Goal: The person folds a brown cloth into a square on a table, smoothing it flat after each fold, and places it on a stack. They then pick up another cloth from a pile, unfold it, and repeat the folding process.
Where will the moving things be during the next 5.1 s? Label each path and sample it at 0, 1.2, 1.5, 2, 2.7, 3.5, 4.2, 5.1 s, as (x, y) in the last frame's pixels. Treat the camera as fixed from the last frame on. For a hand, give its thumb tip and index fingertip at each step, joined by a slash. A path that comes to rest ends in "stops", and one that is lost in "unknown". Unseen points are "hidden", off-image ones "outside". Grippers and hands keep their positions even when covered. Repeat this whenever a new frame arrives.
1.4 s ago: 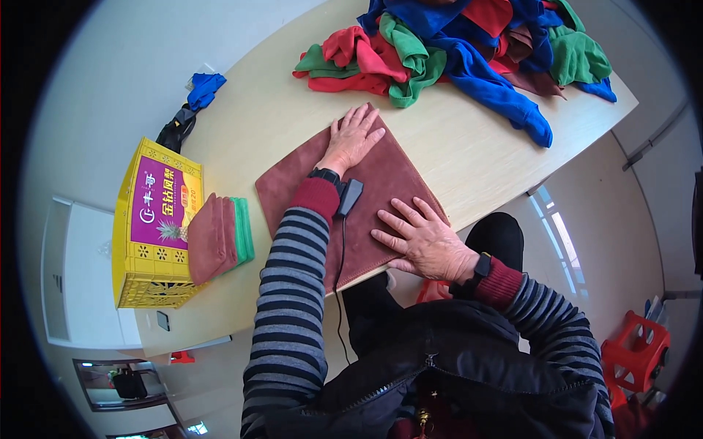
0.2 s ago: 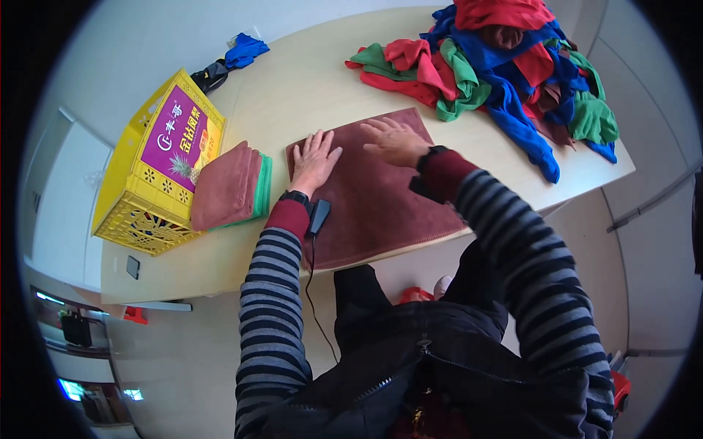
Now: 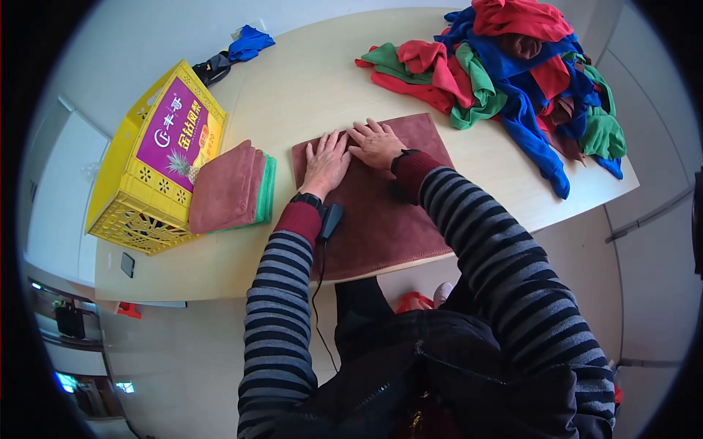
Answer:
left hand: (351, 152)/(344, 133) (355, 219)/(341, 192) (340, 229)/(326, 202) (342, 217)/(327, 191) (340, 201)/(327, 176) (335, 179)/(322, 157) (334, 162)/(320, 143) outside
right hand: (351, 151)/(351, 129) (377, 219)/(379, 187) (414, 204)/(424, 173) (407, 189)/(418, 156) (421, 176)/(434, 148) unknown

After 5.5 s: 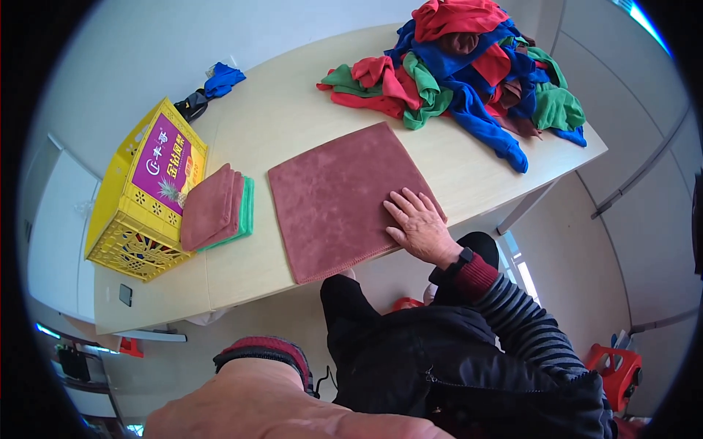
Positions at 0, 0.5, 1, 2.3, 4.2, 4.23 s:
brown cloth: (349, 198) (349, 198) (349, 198) (344, 192) (350, 216) (350, 216)
left hand: (303, 435)/(325, 421) outside (309, 290)/(317, 262) (271, 212)/(267, 212) (297, 248)/(278, 230) (310, 251)/(294, 231)
right hand: (390, 229)/(388, 201) (391, 228)/(388, 200) (390, 229)/(388, 200) (395, 146)/(394, 147) (409, 211)/(408, 184) (404, 216)/(400, 189)

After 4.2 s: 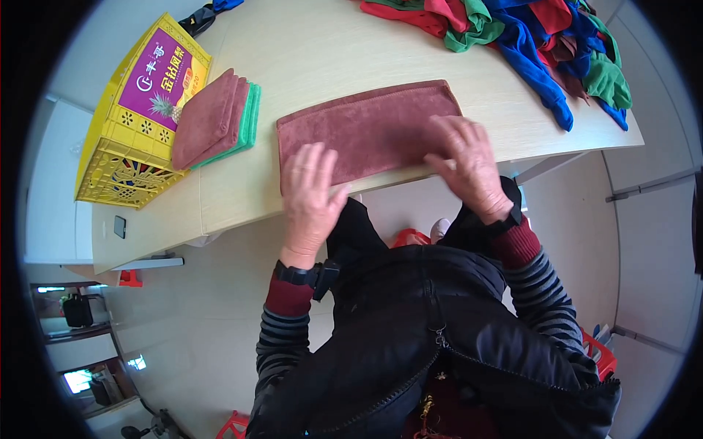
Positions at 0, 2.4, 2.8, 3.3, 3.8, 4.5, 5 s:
right hand: (438, 147)/(441, 114) (417, 143)/(421, 118) (414, 142)/(419, 117) (410, 130)/(422, 99) (407, 128)/(420, 96) (405, 123)/(415, 94) (411, 125)/(420, 91)

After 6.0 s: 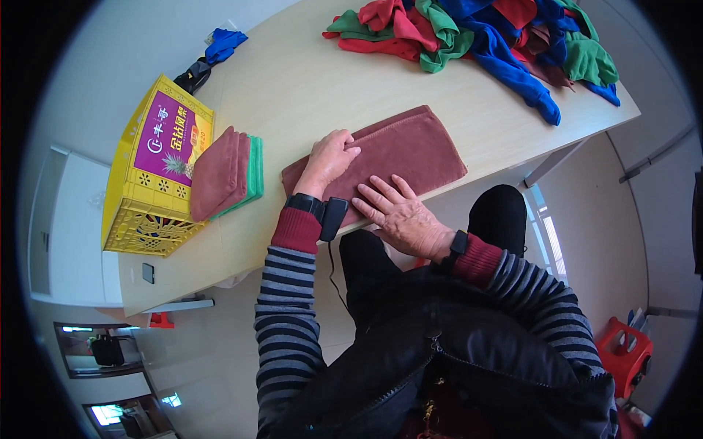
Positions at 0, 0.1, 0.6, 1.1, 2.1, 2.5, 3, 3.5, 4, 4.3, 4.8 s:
brown cloth: (376, 160) (376, 160) (375, 160) (371, 162) (361, 170) (346, 173) (366, 154) (366, 155) (373, 157) (370, 155) (365, 161)
left hand: (357, 149)/(348, 145) (356, 147)/(348, 144) (355, 147)/(348, 139) (353, 182)/(343, 155) (299, 193)/(294, 196) (271, 187)/(274, 177) (365, 125)/(349, 108) (397, 132)/(379, 115) (355, 164)/(339, 142) (360, 170)/(340, 144) (360, 180)/(344, 151)
right hand: (373, 231)/(354, 199) (374, 231)/(355, 198) (375, 231)/(357, 199) (365, 186)/(360, 154) (365, 173)/(363, 144) (350, 182)/(347, 154) (364, 218)/(356, 195) (368, 228)/(358, 206) (372, 229)/(362, 205) (363, 234)/(356, 207) (366, 163)/(367, 133)

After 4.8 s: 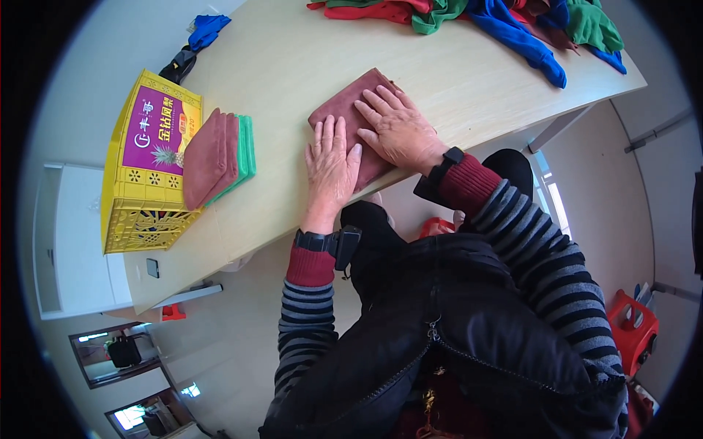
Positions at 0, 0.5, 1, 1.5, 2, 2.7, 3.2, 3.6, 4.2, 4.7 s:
brown cloth: (360, 127) (351, 125) (358, 124) (360, 122) (370, 129) (363, 128) (375, 130) (378, 131) (376, 130) (369, 127)
left hand: (356, 147)/(336, 119) (368, 175)/(348, 142) (363, 174)/(359, 145) (361, 180)/(360, 148) (341, 126)/(331, 103) (343, 132)/(327, 118) (363, 136)/(340, 118) (385, 125)/(362, 98) (380, 129)/(359, 102) (390, 151)/(353, 125)
right hand: (360, 129)/(360, 98) (362, 127)/(359, 97) (364, 128)/(363, 97) (364, 127)/(363, 97) (348, 123)/(345, 95) (373, 143)/(369, 121) (377, 125)/(375, 97) (380, 127)/(381, 94) (373, 136)/(374, 103) (370, 143)/(359, 111)

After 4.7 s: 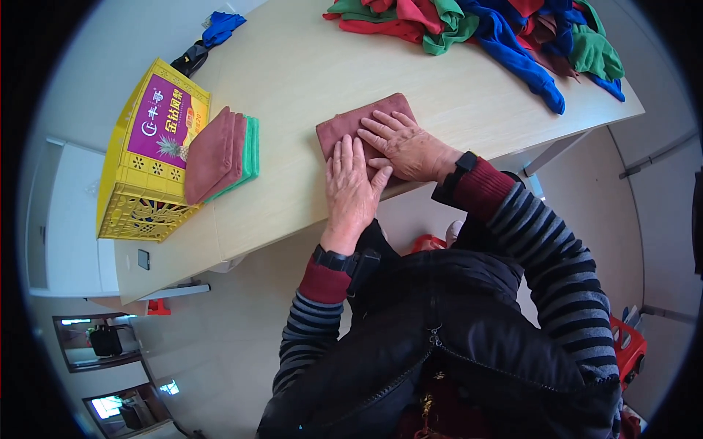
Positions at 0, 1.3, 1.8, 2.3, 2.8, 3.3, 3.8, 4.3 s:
left hand: (389, 168)/(356, 140) (351, 144)/(320, 128) (391, 156)/(360, 129) (384, 163)/(349, 135) (329, 168)/(333, 143) (364, 162)/(344, 136) (365, 165)/(341, 139) (365, 181)/(336, 158)
right hand: (371, 159)/(363, 127) (384, 139)/(392, 105) (376, 136)/(381, 103) (376, 137)/(382, 104) (386, 159)/(397, 123) (350, 166)/(348, 131) (368, 150)/(367, 115) (376, 134)/(380, 100)

